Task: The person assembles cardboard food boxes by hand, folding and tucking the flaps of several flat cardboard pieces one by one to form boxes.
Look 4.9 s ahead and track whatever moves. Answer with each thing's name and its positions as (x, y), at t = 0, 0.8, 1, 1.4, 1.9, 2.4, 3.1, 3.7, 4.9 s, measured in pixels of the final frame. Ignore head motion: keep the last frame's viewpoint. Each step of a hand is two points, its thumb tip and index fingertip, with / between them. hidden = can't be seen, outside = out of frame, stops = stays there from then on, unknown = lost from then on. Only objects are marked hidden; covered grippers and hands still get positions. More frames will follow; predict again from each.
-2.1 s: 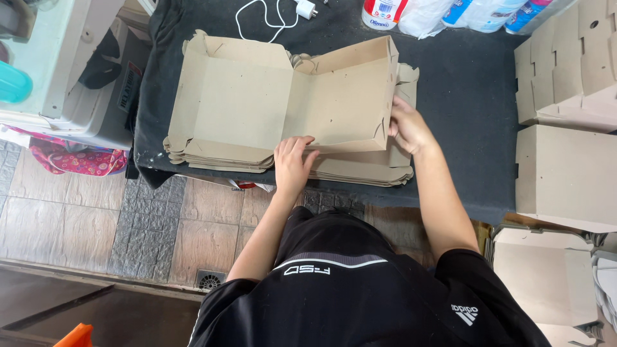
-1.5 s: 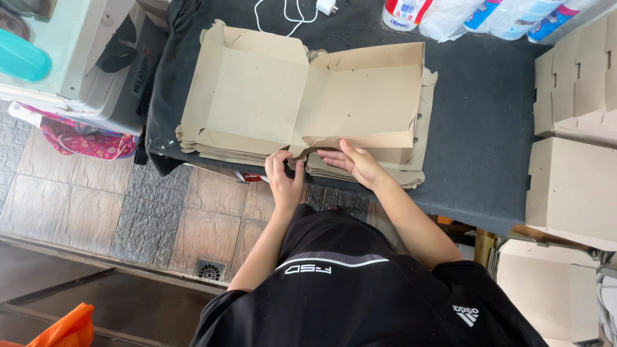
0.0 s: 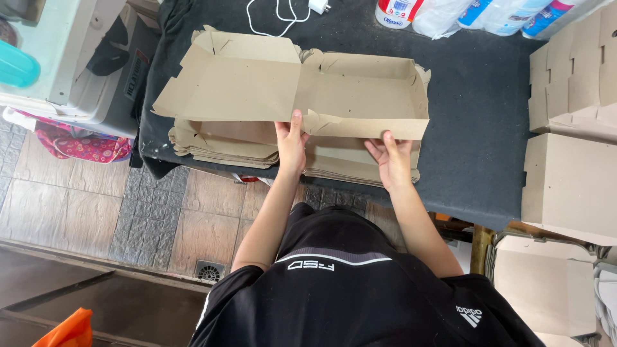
brown cardboard food box: (297, 89) (310, 81) (310, 81) (306, 83) (316, 94) (330, 105) (334, 104) (335, 104) (342, 119)
left hand: (297, 111)/(281, 106) (325, 131)/(300, 112) (318, 127)/(297, 113) (294, 118)/(277, 104) (276, 113)/(270, 95) (278, 120)/(282, 108) (274, 115)/(278, 105) (284, 120)/(287, 111) (295, 127)/(300, 111)
right hand: (387, 131)/(399, 122) (410, 128)/(424, 113) (412, 127)/(424, 111) (426, 127)/(415, 129) (417, 111)/(425, 99) (386, 118)/(386, 94) (411, 92)/(396, 91) (406, 108)/(400, 98) (388, 135)/(386, 126)

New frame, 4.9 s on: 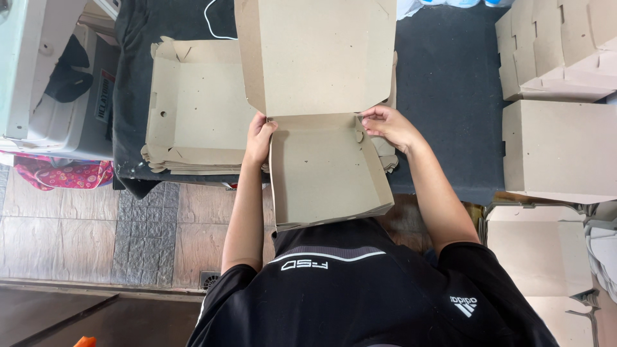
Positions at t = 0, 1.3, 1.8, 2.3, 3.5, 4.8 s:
brown cardboard food box: (316, 114) (328, 112) (342, 114) (351, 122) (352, 122) (325, 116)
left hand: (272, 128)/(274, 112) (281, 119)/(274, 81) (285, 131)/(306, 98) (321, 127)/(319, 100) (316, 131)/(314, 104) (266, 123)/(255, 90)
right hand: (362, 124)/(360, 115) (416, 60)/(428, 46) unknown

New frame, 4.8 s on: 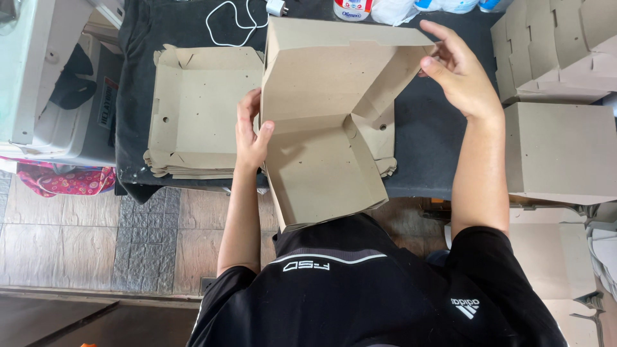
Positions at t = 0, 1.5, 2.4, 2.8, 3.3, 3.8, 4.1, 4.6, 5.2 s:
brown cardboard food box: (328, 116) (318, 115) (327, 112) (337, 95) (335, 103) (330, 89) (327, 100) (328, 106) (324, 109)
left hand: (270, 123)/(258, 91) (245, 91)/(258, 91) (273, 81)/(258, 54) (286, 90)/(274, 53) (278, 112)/(279, 87) (276, 68)/(270, 32) (262, 104)/(275, 70) (270, 154)/(284, 118) (285, 161)/(290, 134)
right hand: (423, 61)/(423, 25) (386, 58)/(383, 33) (396, 76)/(407, 18) (398, 82)/(410, 40) (379, 134)/(383, 96) (396, 78)/(412, 45) (382, 113)/(399, 69) (392, 141)/(397, 117) (378, 145)/(390, 131)

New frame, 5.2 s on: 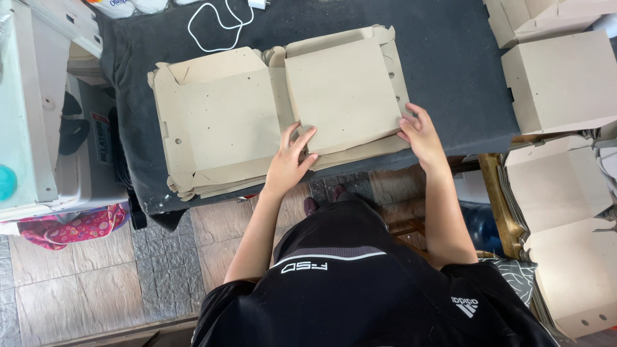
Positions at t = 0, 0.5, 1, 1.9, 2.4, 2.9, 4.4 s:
brown cardboard food box: (342, 96) (346, 98) (385, 90) (582, 88) (600, 76) (590, 76) (590, 76)
left hand: (316, 157)/(316, 129) (311, 152)/(297, 125) (325, 138)/(311, 119) (509, 84)/(503, 56) (551, 50)/(542, 30) (530, 50)/(532, 30) (443, 94)/(446, 81)
right hand: (402, 120)/(409, 103) (396, 127)/(403, 113) (409, 156)/(429, 119) (544, 150)/(574, 150) (578, 119)/(593, 128) (568, 115)/(585, 121) (446, 129)/(443, 127)

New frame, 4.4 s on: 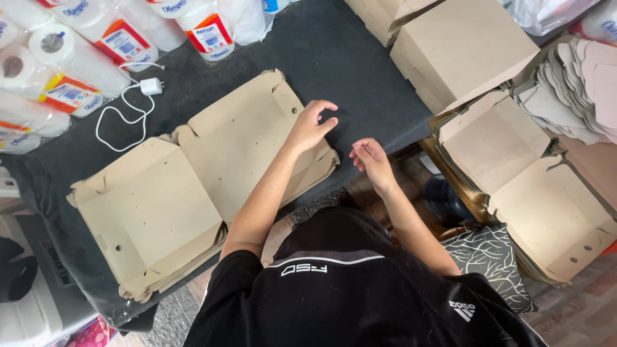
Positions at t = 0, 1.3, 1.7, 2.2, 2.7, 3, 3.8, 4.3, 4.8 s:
left hand: (336, 121)/(336, 108) (299, 160)/(307, 146) (293, 161)/(297, 143) (282, 173)/(270, 165) (285, 184)/(271, 179) (286, 183)/(273, 178) (251, 205)/(258, 200) (251, 214)/(258, 210) (256, 217)/(262, 208)
right hand: (357, 147)/(354, 146) (324, 170)/(331, 170) (321, 174)/(326, 170) (293, 178)/(300, 173) (285, 174)/(298, 175) (283, 170)/(296, 171) (310, 143)/(312, 139) (286, 83)/(279, 80) (254, 67)/(254, 77)

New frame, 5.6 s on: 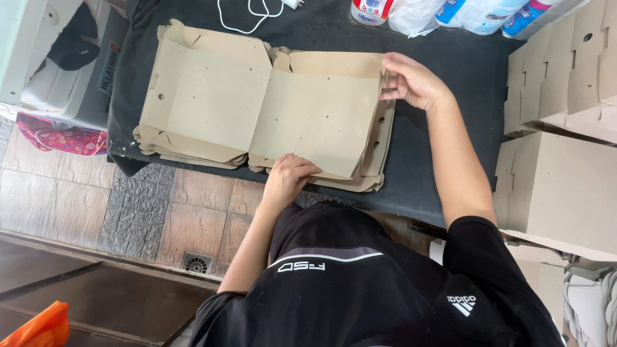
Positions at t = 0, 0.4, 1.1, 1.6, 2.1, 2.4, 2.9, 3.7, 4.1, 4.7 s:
brown cardboard food box: (264, 108) (263, 109) (263, 107) (258, 91) (257, 95) (254, 94) (251, 89) (255, 84) (250, 88) (246, 75)
left hand: (311, 174)/(319, 171) (311, 173)/(319, 169) (311, 166)/(318, 163) (316, 143)/(316, 144) (285, 146)/(279, 127) (245, 154)/(235, 140) (243, 153)/(248, 144) (257, 115)/(262, 112) (275, 121)/(273, 127) (277, 132)/(273, 126)
right hand: (382, 62)/(379, 62) (374, 63)/(375, 64) (382, 56)/(375, 55) (340, 124)/(331, 116) (298, 149)/(296, 130) (302, 144)/(306, 128) (310, 106)/(315, 102) (320, 101)/(319, 102) (373, 99)/(380, 80) (366, 113)/(371, 90)

